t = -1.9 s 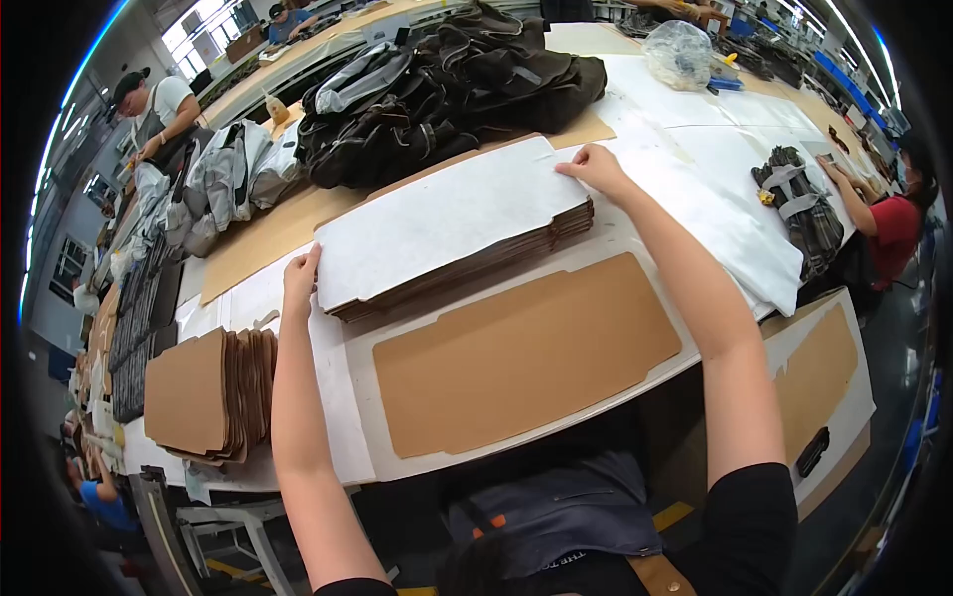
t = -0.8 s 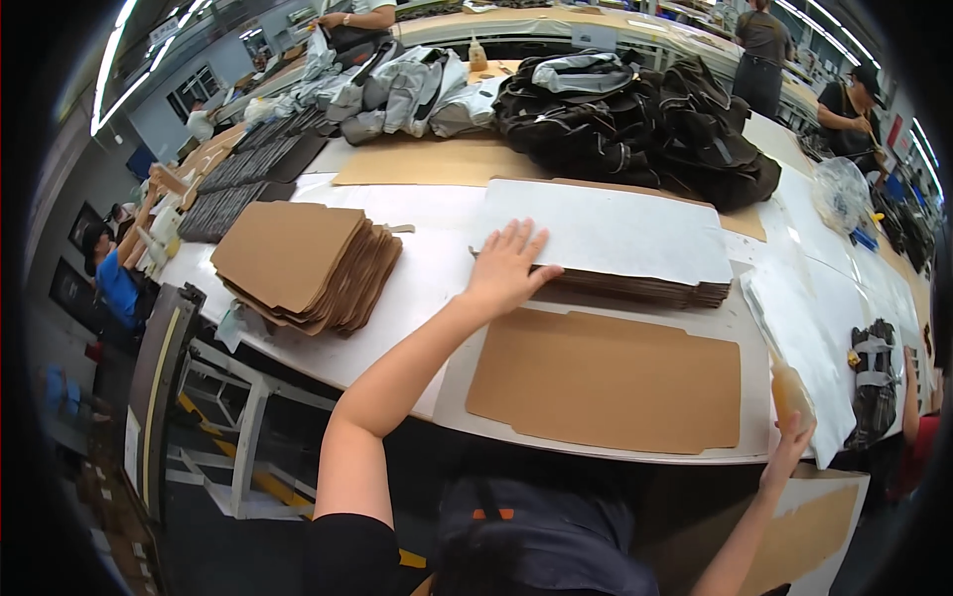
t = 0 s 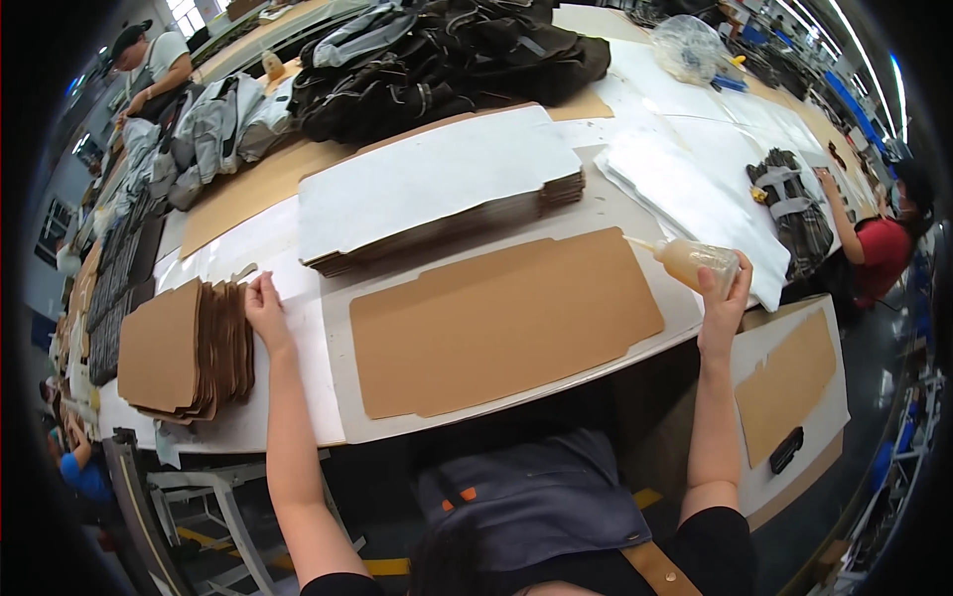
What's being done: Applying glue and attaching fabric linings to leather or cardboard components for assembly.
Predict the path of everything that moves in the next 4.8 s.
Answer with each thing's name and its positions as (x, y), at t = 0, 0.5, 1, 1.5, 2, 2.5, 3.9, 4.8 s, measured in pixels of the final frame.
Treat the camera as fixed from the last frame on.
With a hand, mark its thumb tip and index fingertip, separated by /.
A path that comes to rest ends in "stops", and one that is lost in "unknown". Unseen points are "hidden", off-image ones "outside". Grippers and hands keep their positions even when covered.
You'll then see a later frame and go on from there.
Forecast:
glue squeeze bottle: (694, 264) (699, 263) (692, 261) (689, 262) (674, 266) (630, 272) (444, 299) (406, 276)
right hand: (704, 266)/(727, 249) (706, 264)/(729, 248) (695, 263)/(720, 244) (692, 264)/(716, 245) (676, 270)/(701, 249) (634, 276)/(659, 252) (446, 312)/(463, 270) (409, 278)/(416, 230)

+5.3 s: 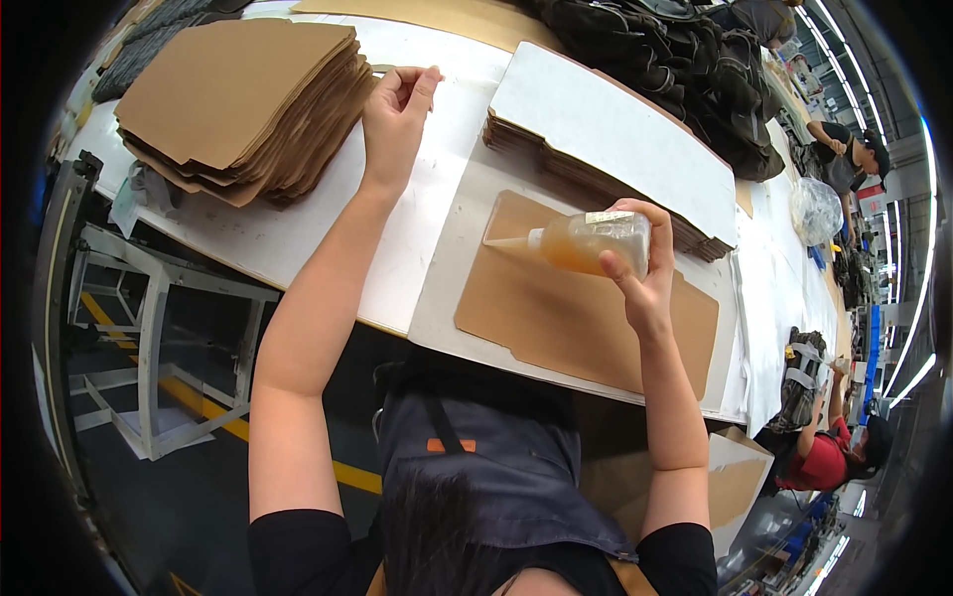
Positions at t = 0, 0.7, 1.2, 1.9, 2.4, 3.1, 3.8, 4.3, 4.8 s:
glue squeeze bottle: (588, 243) (704, 291) (768, 328) (765, 313) (758, 341) (736, 428) (713, 448) (704, 453) (681, 454)
left hand: (438, 70)/(439, 85) (428, 76)/(434, 82) (418, 86)/(420, 97) (410, 93)/(411, 101) (411, 93)/(413, 103) (409, 91)/(410, 100) (410, 89)/(411, 98) (411, 89)/(411, 96) (418, 90)/(420, 98)
right hand: (598, 255)/(624, 210) (751, 307)/(724, 261) (798, 339)/(784, 316) (787, 318)/(784, 301) (782, 341)/(776, 321) (761, 442)/(752, 418) (725, 464)/(733, 458) (716, 474)/(726, 460) (684, 481)/(707, 460)

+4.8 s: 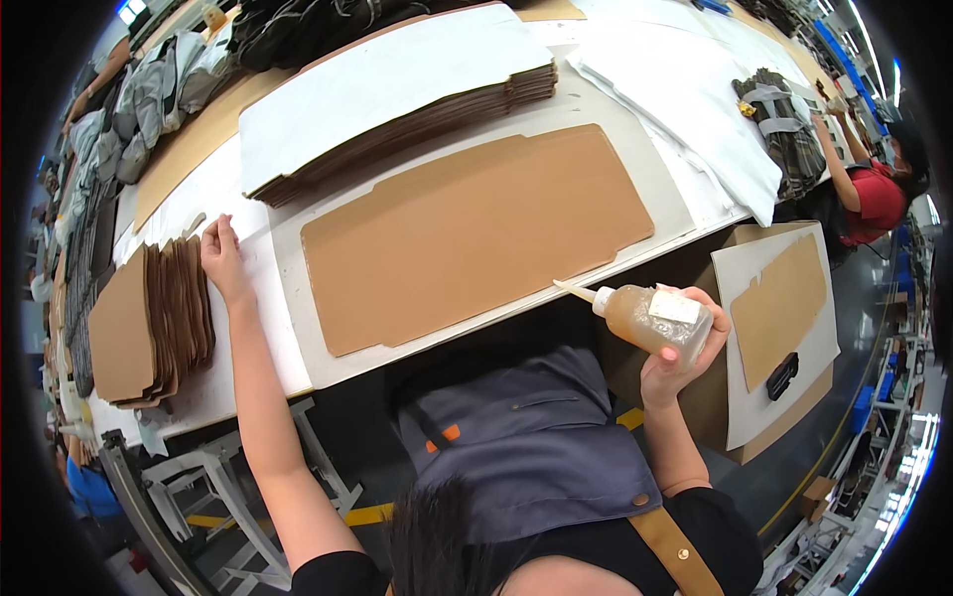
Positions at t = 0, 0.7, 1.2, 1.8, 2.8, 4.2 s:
glue squeeze bottle: (652, 319) (521, 358) (448, 372) (358, 379) (676, 188) (673, 189)
left hand: (222, 216)/(231, 216) (221, 215)/(230, 215) (225, 208)/(234, 208) (220, 204)/(230, 203) (214, 225)/(224, 227) (678, 112)/(702, 104)
right hand: (666, 354)/(702, 301) (552, 413)/(607, 322) (498, 426)/(540, 328) (420, 425)/(440, 323) (698, 198)/(710, 196) (696, 126)/(697, 123)

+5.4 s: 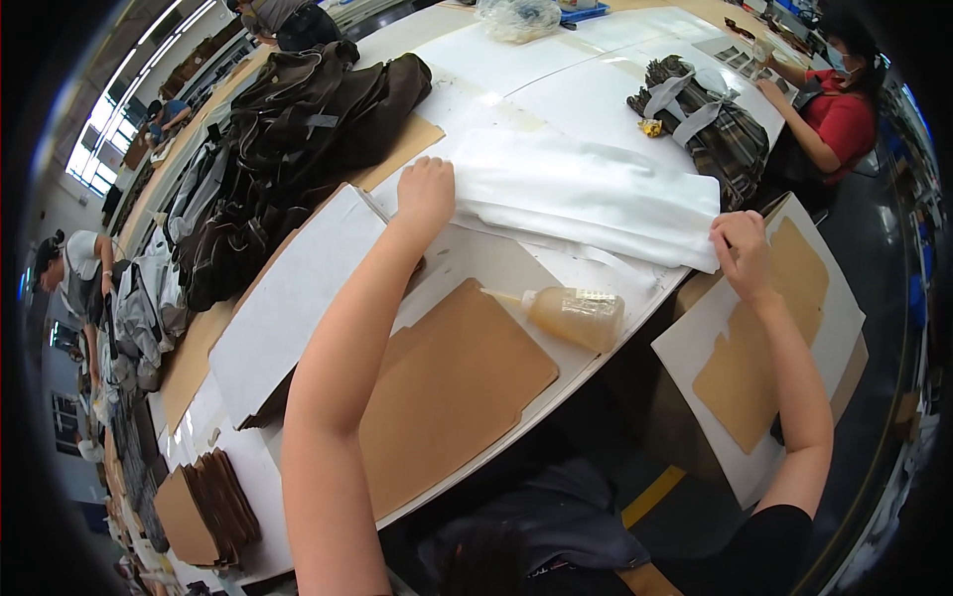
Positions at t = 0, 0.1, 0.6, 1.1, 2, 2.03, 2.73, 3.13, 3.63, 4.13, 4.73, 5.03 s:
white fabric lining sheet: (581, 198) (576, 198) (585, 196) (559, 282) (401, 442) (402, 443) (418, 439) stops
left hand: (437, 195)/(447, 180) (433, 177)/(436, 160) (459, 179)/(462, 169) (356, 234)/(352, 223) (300, 494)/(304, 495) (303, 496)/(307, 497) (329, 499)/(326, 504) (330, 498)/(325, 503) (330, 498)/(325, 502) (332, 501)/(319, 502) (327, 504)/(304, 494) (327, 498)/(310, 482)
right hand: (710, 243)/(711, 235) (712, 221)/(717, 209) (698, 236)/(709, 224) (752, 368)/(761, 368) (527, 321)/(523, 311) (529, 321)/(525, 312) (538, 311)/(535, 298) (542, 306)/(537, 290) (544, 304)/(538, 290) (536, 310)/(534, 301) (523, 324)/(523, 318) (527, 325)/(534, 319)

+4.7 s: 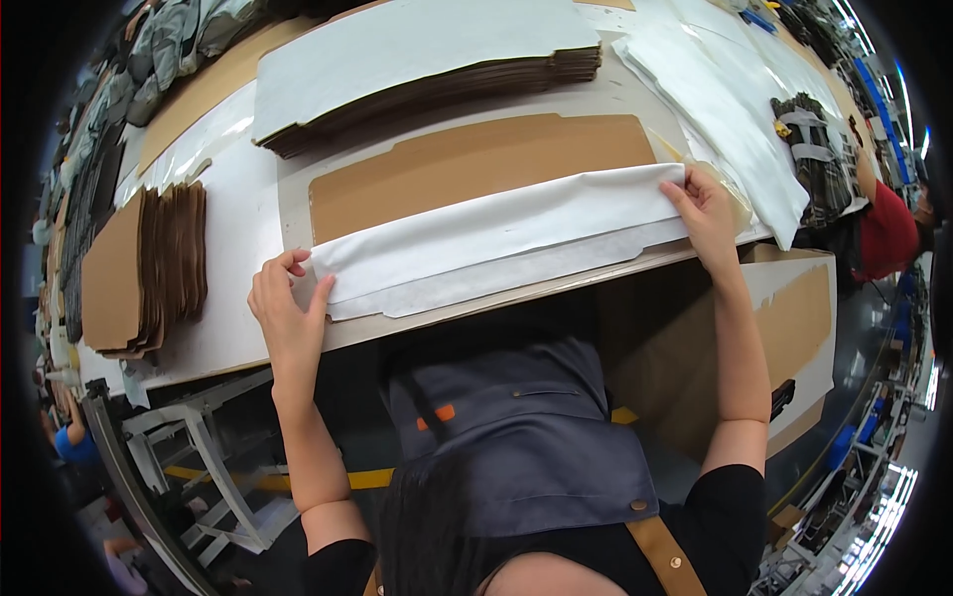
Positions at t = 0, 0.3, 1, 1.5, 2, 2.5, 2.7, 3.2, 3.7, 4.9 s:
white fabric lining sheet: (503, 238) (514, 232) (514, 239) (515, 233) (514, 233) (499, 234) (494, 243) (487, 244) (476, 222) (479, 217)
left hand: (327, 280)/(305, 256) (347, 265)/(338, 233) (613, 336)/(626, 254) (612, 334)/(623, 253) (552, 344)/(538, 259) (475, 360)/(444, 287) (432, 347)/(387, 285) (309, 275)/(279, 239) (337, 209)/(327, 202) (340, 184)/(329, 181)
right hand: (664, 182)/(661, 179) (661, 186)/(665, 187) (664, 201)/(674, 192) (664, 250)/(666, 232) (586, 313)/(596, 253) (535, 332)/(537, 273) (586, 289)/(596, 246) (614, 206)/(610, 199) (604, 146)/(604, 141) (569, 132)/(579, 128)

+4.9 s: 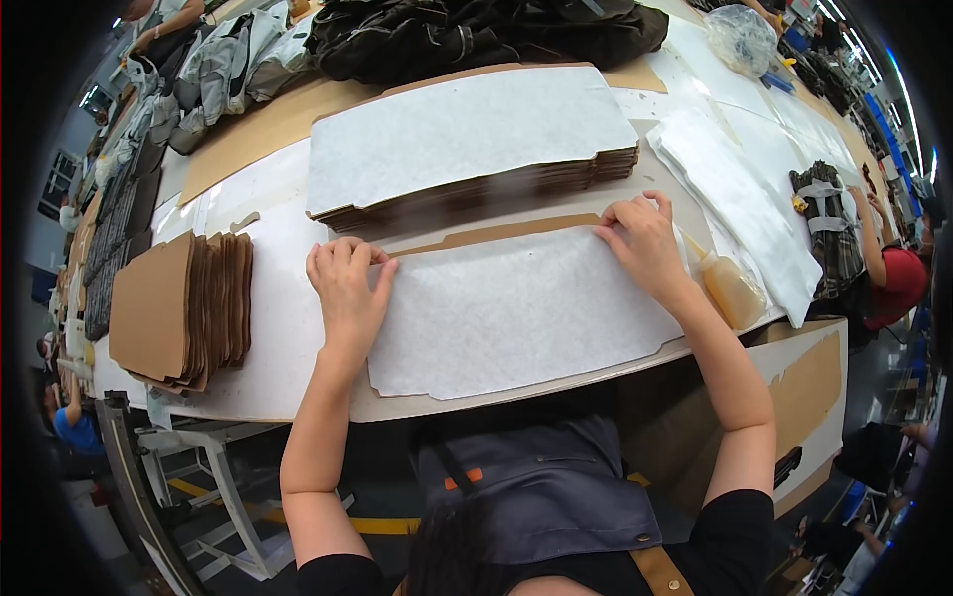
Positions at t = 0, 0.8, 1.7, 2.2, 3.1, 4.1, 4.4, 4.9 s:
glue squeeze bottle: (731, 289) (731, 289) (731, 289) (731, 289) (731, 289) (737, 275) (765, 276) (765, 276)
white fabric lining sheet: (518, 310) (517, 310) (513, 329) (514, 312) (518, 310) (552, 293) stops
left hand: (390, 265)/(379, 262) (381, 268)/(373, 271) (381, 311)/(371, 317) (386, 264)/(375, 264) (393, 264)/(391, 246) (516, 322)/(523, 267) stops
right hand: (603, 229)/(612, 226) (610, 227)/(618, 226) (635, 261)/(638, 258) (605, 227)/(614, 224) (602, 230)/(612, 225) (715, 288)/(734, 255) (695, 267)/(727, 225) (626, 285)/(659, 224)

